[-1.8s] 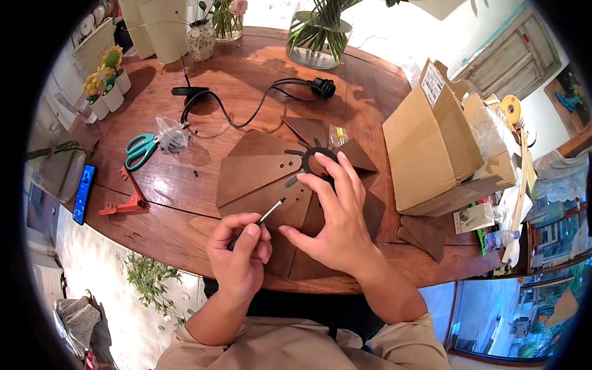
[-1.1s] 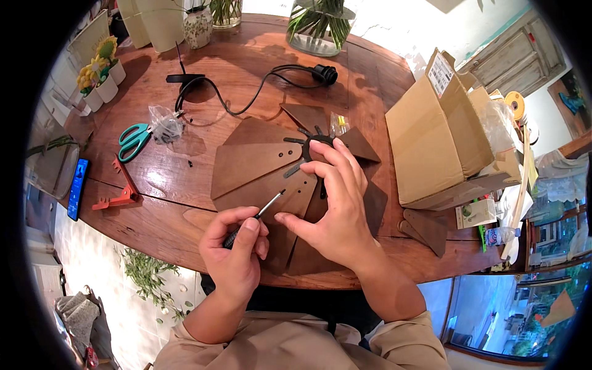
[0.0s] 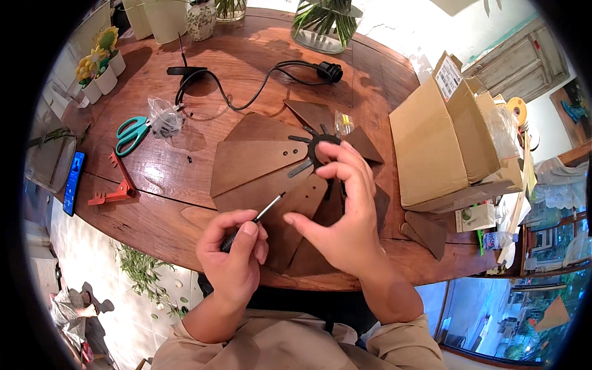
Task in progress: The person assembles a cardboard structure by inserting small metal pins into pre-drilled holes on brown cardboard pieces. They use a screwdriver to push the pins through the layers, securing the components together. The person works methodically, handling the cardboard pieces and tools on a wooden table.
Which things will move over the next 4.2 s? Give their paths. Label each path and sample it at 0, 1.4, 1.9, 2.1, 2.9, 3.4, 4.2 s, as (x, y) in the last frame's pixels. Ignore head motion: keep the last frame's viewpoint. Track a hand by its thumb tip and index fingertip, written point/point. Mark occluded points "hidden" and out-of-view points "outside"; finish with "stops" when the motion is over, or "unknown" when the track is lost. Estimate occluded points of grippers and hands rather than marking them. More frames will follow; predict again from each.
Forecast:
black-handled screwdriver: (251, 223) (268, 208) hidden hidden hidden hidden hidden
brown panelled lampshade with black hub: (299, 180) (305, 181) (313, 182) (312, 182) (304, 180) (315, 182) (297, 186)
small black screw: (282, 194) (305, 183) hidden hidden hidden hidden hidden
left hand: (248, 224)/(249, 213) (271, 206)/(271, 196) (296, 194)/(301, 187) (305, 184)/(313, 167) (289, 199)/(303, 189) (307, 199)/(316, 189) (188, 164)/(184, 155)
right hand: (294, 215)/(322, 175) (294, 212)/(318, 160) (288, 209)/(318, 160) (284, 208)/(316, 157) (284, 205)/(311, 164) (287, 204)/(313, 164) (306, 200)/(334, 159)

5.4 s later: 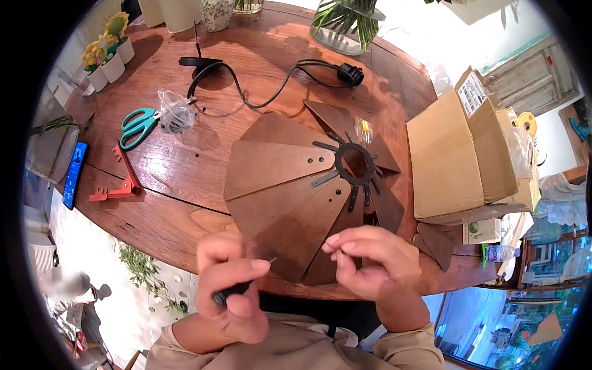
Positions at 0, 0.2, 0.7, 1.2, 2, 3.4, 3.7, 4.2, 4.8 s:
black-handled screwdriver: (236, 289) (221, 308) (282, 241) (299, 238) (266, 229) (300, 219) (295, 218) (305, 225) (305, 223)
brown panelled lampshade with black hub: (316, 187) (316, 187) (315, 183) (314, 185) (317, 183) (323, 181) (325, 181) (329, 180) (335, 181)
small black screw: (331, 249) (331, 240) (346, 217) (341, 216) (326, 201) (320, 197) (318, 200) (312, 197) (310, 195)
left hand: (247, 297)/(249, 261) (265, 311)/(257, 268) (308, 251)/(284, 209) (312, 260)/(287, 213) (278, 233)/(273, 220) (313, 223)/(311, 210) (304, 222)/(302, 211) (312, 226)/(312, 215) (311, 227)/(312, 215)
right hand: (332, 256)/(342, 245) (334, 238)/(336, 234) (344, 220)/(351, 213) (344, 221)/(349, 214) (330, 206)/(333, 199) (326, 205)/(329, 197) (323, 209)/(329, 201) (320, 210)/(325, 200) (320, 208)/(329, 197)

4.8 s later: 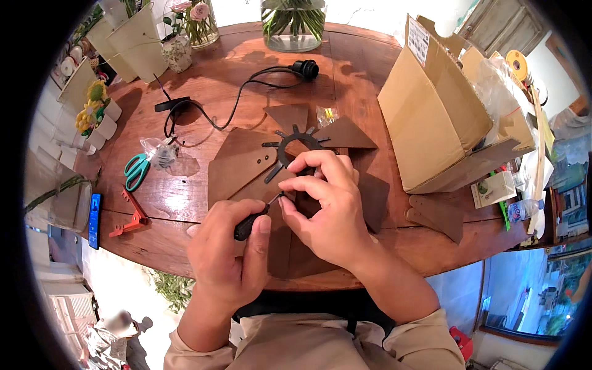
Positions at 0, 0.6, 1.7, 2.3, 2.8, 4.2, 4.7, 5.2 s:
black-handled screwdriver: (255, 217) (251, 217) (242, 195) (239, 186) (234, 183) (261, 198) (241, 184) (242, 192)
brown panelled lampshade with black hub: (291, 174) (292, 173) (299, 196) (309, 193) stops
left hand: (264, 220)/(259, 209) (255, 215)/(252, 206) (256, 199)/(252, 188) (233, 195)/(232, 190) (231, 204)/(241, 188) (258, 208)/(261, 201) (235, 205)/(239, 190) (248, 196)/(253, 191)
right hand: (286, 203)/(286, 190) (284, 203)/(287, 196) (280, 200)/(282, 162) (270, 199)/(271, 162) stops

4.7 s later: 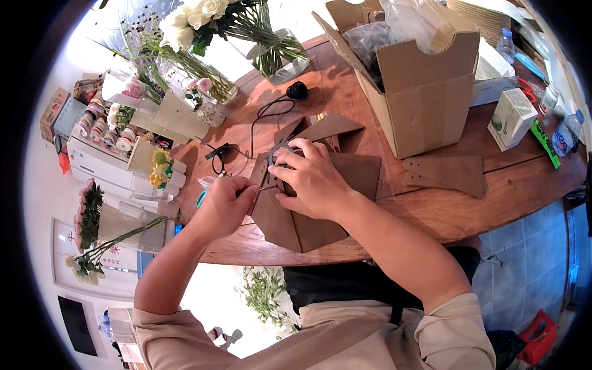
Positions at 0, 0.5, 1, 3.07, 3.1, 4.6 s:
left hand: (254, 204)/(256, 194) (258, 196)/(263, 192) (260, 198)/(255, 196) (251, 194)/(247, 194) (252, 191)/(248, 193) (262, 187)/(266, 180)

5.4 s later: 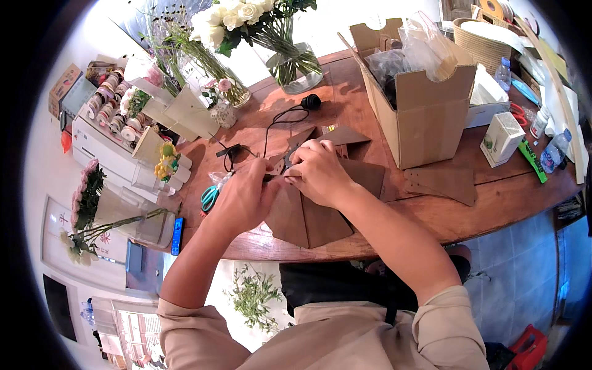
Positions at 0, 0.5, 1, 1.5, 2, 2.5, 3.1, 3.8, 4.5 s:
left hand: (274, 181)/(272, 174) (274, 180)/(269, 177) (282, 177)/(282, 173) (281, 182)/(275, 181) (282, 180)/(271, 182) (275, 186)/(271, 185) (270, 190)/(266, 188) (279, 188)/(271, 194) (270, 202)/(268, 199)
right hand: (293, 179)/(288, 176) (289, 183)/(283, 179) (297, 187)/(291, 162) (296, 190)/(296, 158) (294, 193)/(295, 160) (292, 193)/(295, 161) (294, 192)/(296, 160) (295, 198)/(296, 158) (297, 198)/(297, 162)

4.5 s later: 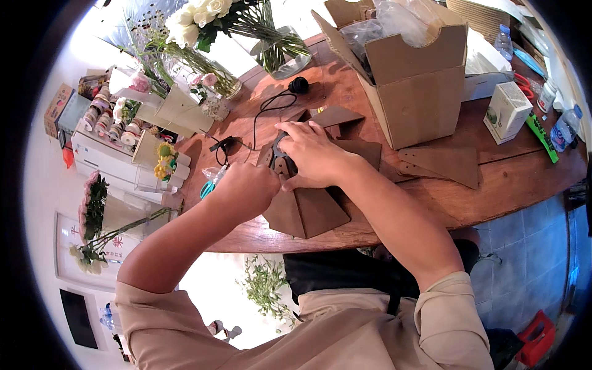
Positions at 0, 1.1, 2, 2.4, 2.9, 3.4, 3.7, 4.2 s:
black-handled screwdriver: hidden hidden (257, 210) (257, 201) (249, 197) (245, 208) (243, 210) (248, 221)
brown panelled lampshade with black hub: (310, 178) (310, 178) (291, 170) (300, 180) (299, 176) (305, 172) stops
left hand: (260, 193)/(259, 190) (257, 195)/(258, 185) (291, 221)/(253, 203) (277, 209)/(255, 190) (265, 197)/(252, 187) (254, 201)/(250, 206) (253, 202)/(249, 210) (256, 207)/(252, 216)
right hand: (288, 187)/(285, 149) (289, 184)/(291, 153) (281, 150)/(290, 146) (286, 164)/(297, 160) (288, 159)/(299, 155) (442, 170)/(442, 140) (451, 177)/(447, 141) (455, 174)/(451, 141)

